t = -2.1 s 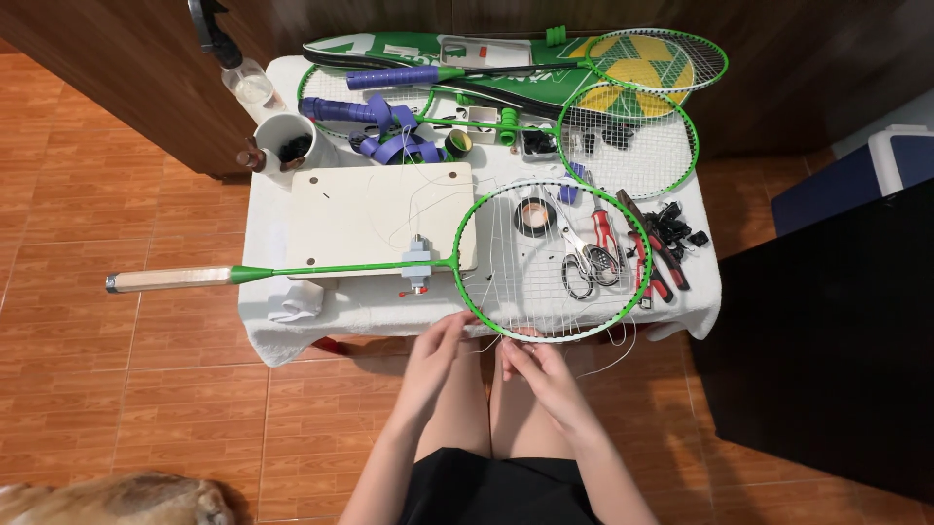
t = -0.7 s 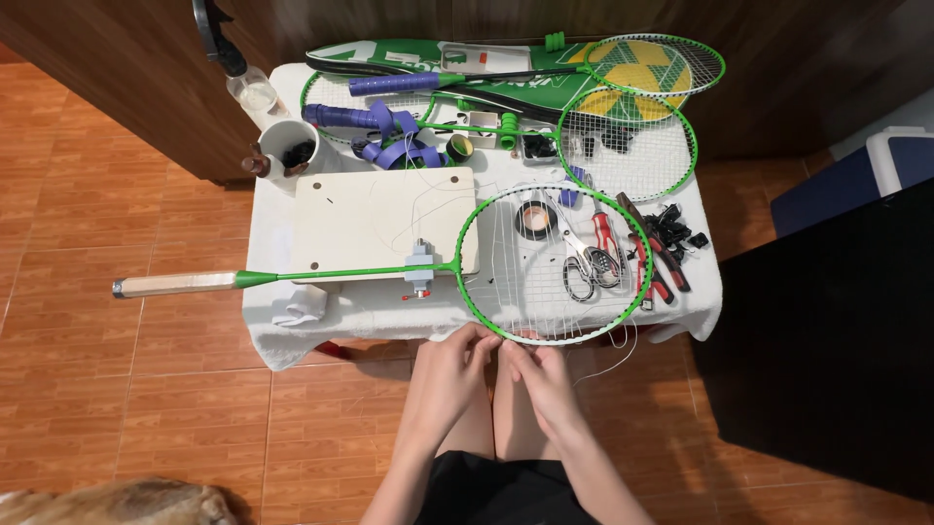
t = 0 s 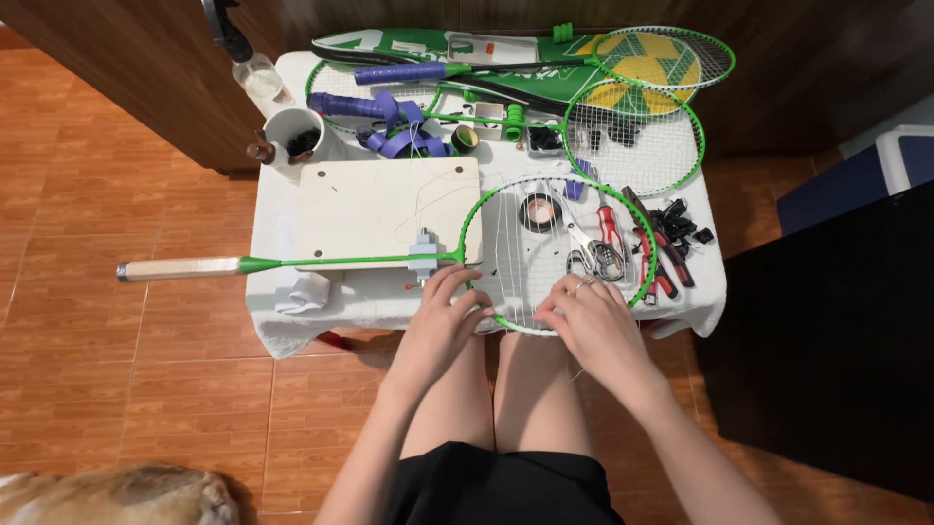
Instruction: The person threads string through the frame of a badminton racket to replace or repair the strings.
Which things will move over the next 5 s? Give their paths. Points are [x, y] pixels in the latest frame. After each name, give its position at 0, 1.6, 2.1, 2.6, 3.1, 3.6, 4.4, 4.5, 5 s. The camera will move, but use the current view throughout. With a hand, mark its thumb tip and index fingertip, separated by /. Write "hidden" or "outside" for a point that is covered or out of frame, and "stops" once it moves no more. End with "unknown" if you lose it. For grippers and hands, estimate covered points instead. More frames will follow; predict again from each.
white racket string: [504, 324] [497, 346] [497, 346] [497, 346] [497, 346] [613, 338] [619, 334] [613, 342] [502, 332]

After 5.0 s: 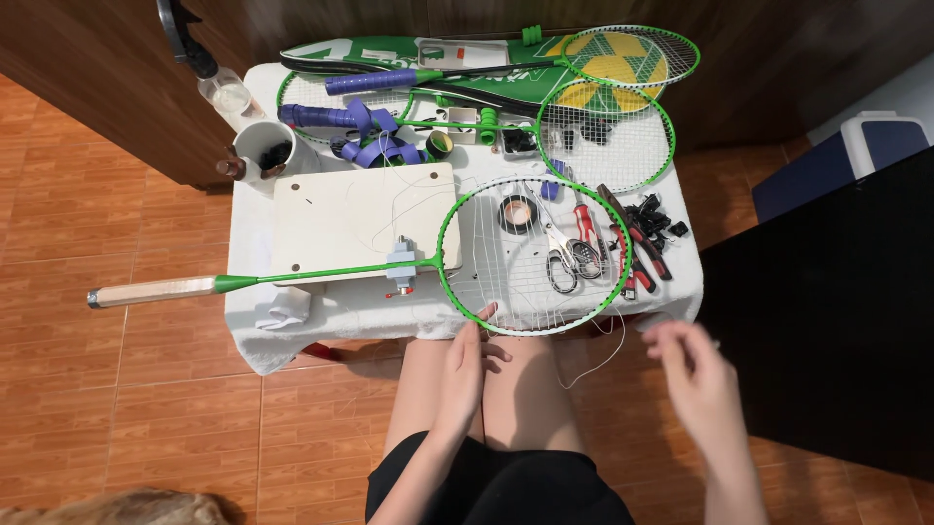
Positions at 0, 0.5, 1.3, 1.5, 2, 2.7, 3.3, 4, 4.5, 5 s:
white racket string: [489, 330] [463, 339] [441, 343] [437, 344] [485, 328] [492, 335] [491, 345] [485, 355] [491, 371] [492, 344]
left hand: [476, 326]/[498, 314] [459, 345]/[470, 354] unknown
right hand: [657, 338]/[650, 333] [624, 274]/[609, 280] [626, 276]/[610, 281] [623, 275]/[604, 281] [645, 302]/[656, 284] [566, 321]/[576, 310] [569, 321]/[576, 312] stops

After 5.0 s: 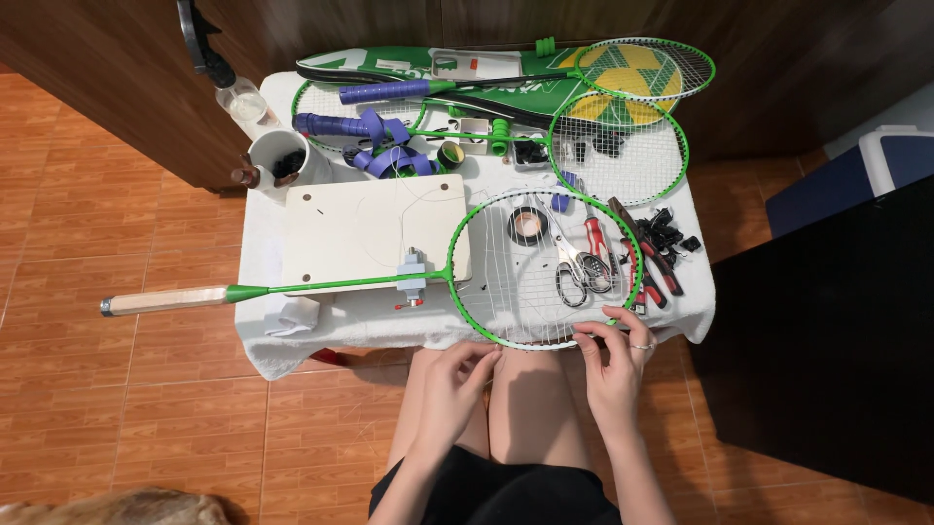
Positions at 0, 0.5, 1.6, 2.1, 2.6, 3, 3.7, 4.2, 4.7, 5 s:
white racket string: [496, 353] [474, 383] [460, 355] [503, 360] [498, 346] [503, 266] [491, 262] [486, 242] [482, 235] [481, 234]
left hand: [493, 360]/[494, 353] [331, 407]/[345, 407] [377, 385]/[350, 360] [508, 370]/[510, 380] [492, 349]/[473, 320] [481, 199]/[494, 178] [475, 190]/[483, 200] [467, 175]/[476, 185] [479, 188]/[474, 198] [472, 186]/[465, 196]
right hand: [576, 335]/[581, 328] [575, 335]/[579, 330] [570, 340]/[577, 327] [559, 348]/[570, 335] [560, 348]/[569, 334] [563, 349]/[572, 333] [547, 255]/[545, 246] [480, 205]/[486, 195] [493, 222]/[492, 214] [494, 226]/[492, 215]

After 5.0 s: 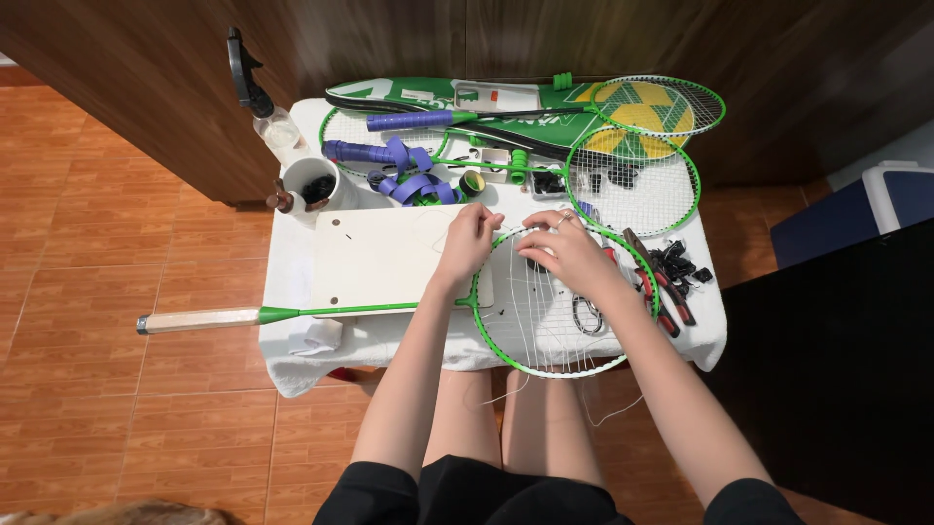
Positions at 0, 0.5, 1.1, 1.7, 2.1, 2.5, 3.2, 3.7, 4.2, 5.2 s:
white racket string: [506, 262] [484, 234] [476, 257] [531, 311] [526, 297] [524, 293] [524, 298] [523, 303] [524, 301] [524, 294]
left hand: [499, 216]/[491, 225] [430, 193]/[440, 206] [100, 462]/[98, 475] [418, 366]/[420, 367] [486, 263]/[484, 244] [485, 265]/[482, 258] stops
right hand: [523, 258]/[521, 248] [524, 263]/[530, 250] [646, 281]/[642, 264] [572, 256]/[567, 243] [516, 230]/[513, 229] [525, 230]/[525, 227] [522, 226]/[517, 226] [524, 218]/[519, 223] [524, 207]/[521, 212] [544, 185]/[518, 152]

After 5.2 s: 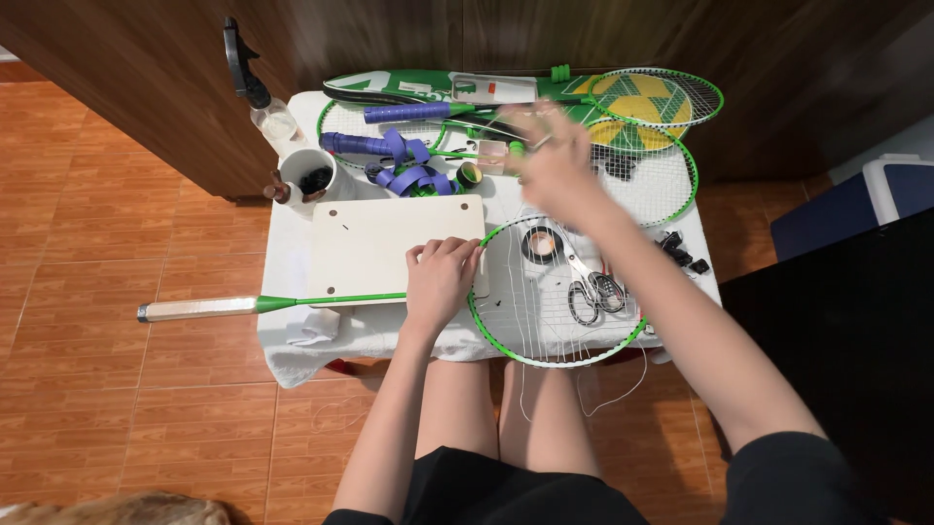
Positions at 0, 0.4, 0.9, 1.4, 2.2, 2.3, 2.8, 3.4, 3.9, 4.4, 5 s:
white racket string: [518, 284] [519, 249] [536, 239] [527, 290] [527, 290] [529, 298] [530, 338] [534, 370] [532, 376] [537, 377] [542, 421]
left hand: [479, 252]/[476, 246] [478, 253]/[475, 246] [476, 252]/[471, 231] [526, 358]/[514, 355] [532, 360]/[522, 361] [530, 360]/[522, 359] [528, 360]/[524, 357] [537, 403]/[534, 386] [538, 439]/[509, 440] [522, 415]/[531, 377] [542, 465]/[551, 457]
right hand: [538, 175]/[512, 142] [548, 170]/[542, 169] [694, 179]/[728, 141] [670, 333]/[669, 313] [549, 382]/[560, 371] [531, 385]/[540, 367] [546, 379]/[542, 380] [548, 380]/[550, 380] [546, 381]/[536, 377] [554, 400]/[558, 402] [554, 405]/[556, 384]

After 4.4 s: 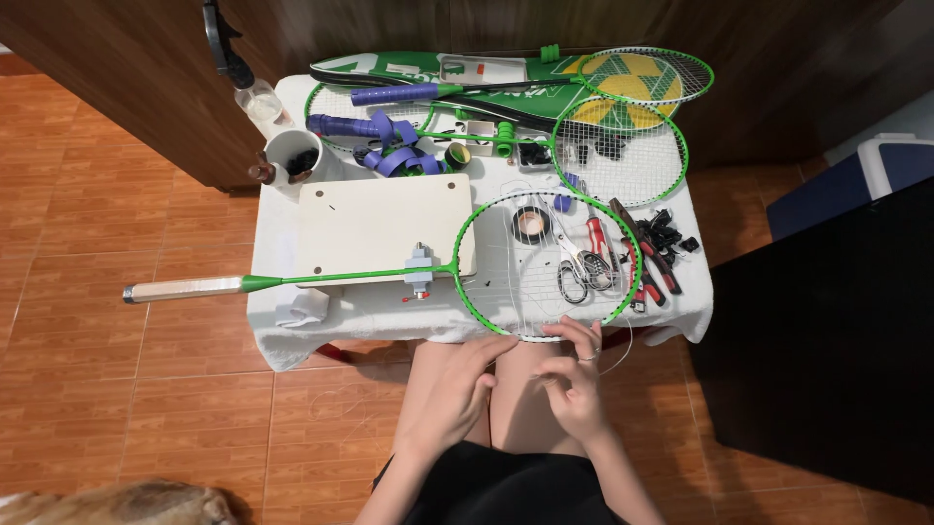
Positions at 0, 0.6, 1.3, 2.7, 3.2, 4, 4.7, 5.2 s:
white racket string: [518, 343] [520, 382] [578, 394] [521, 278] stops
left hand: [503, 380]/[512, 343] [520, 425]/[529, 417] [515, 377]/[520, 369] [453, 229]/[455, 215] [465, 230]/[467, 219] stops
right hand: [538, 369]/[541, 370] [537, 373]/[538, 352] [542, 408]/[553, 385] [514, 191]/[510, 190] [518, 193]/[519, 187] [529, 163]/[526, 168] [501, 182]/[499, 174] [515, 168]/[519, 162]

